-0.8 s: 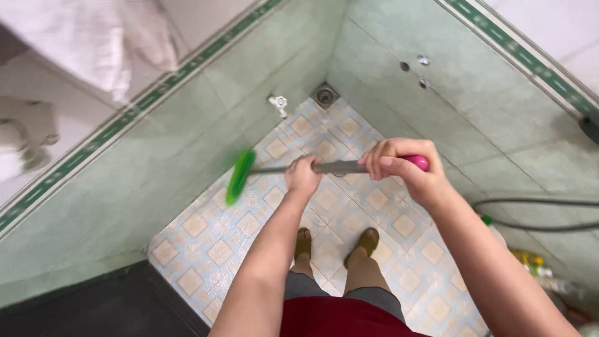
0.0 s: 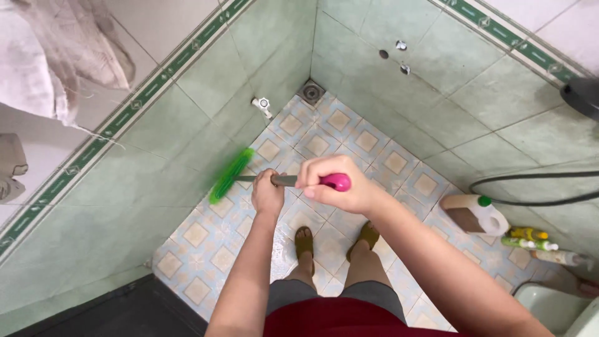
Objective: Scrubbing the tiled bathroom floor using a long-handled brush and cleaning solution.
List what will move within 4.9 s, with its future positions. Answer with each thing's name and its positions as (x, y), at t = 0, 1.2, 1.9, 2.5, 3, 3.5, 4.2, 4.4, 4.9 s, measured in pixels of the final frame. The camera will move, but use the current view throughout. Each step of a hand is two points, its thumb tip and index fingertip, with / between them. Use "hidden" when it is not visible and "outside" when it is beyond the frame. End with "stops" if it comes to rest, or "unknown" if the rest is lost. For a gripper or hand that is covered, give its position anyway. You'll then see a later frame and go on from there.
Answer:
long-handled green scrub brush with pink grip: (285, 181) (385, 139) (450, 115) (418, 57) (400, 39) (390, 33) outside outside outside
left hand: (286, 175)/(278, 176) (376, 145)/(370, 142) (424, 120)/(416, 123) (389, 65)/(385, 70) (385, 52)/(377, 59) (364, 46)/(365, 57) (403, 23)/(400, 22) (373, 25)/(376, 14) (374, 21)/outside
right hand: (309, 190)/(320, 194) (451, 153)/(445, 167) (539, 105)/(546, 120) (502, 35)/(498, 20) (469, 9)/(469, 7) outside outside outside outside

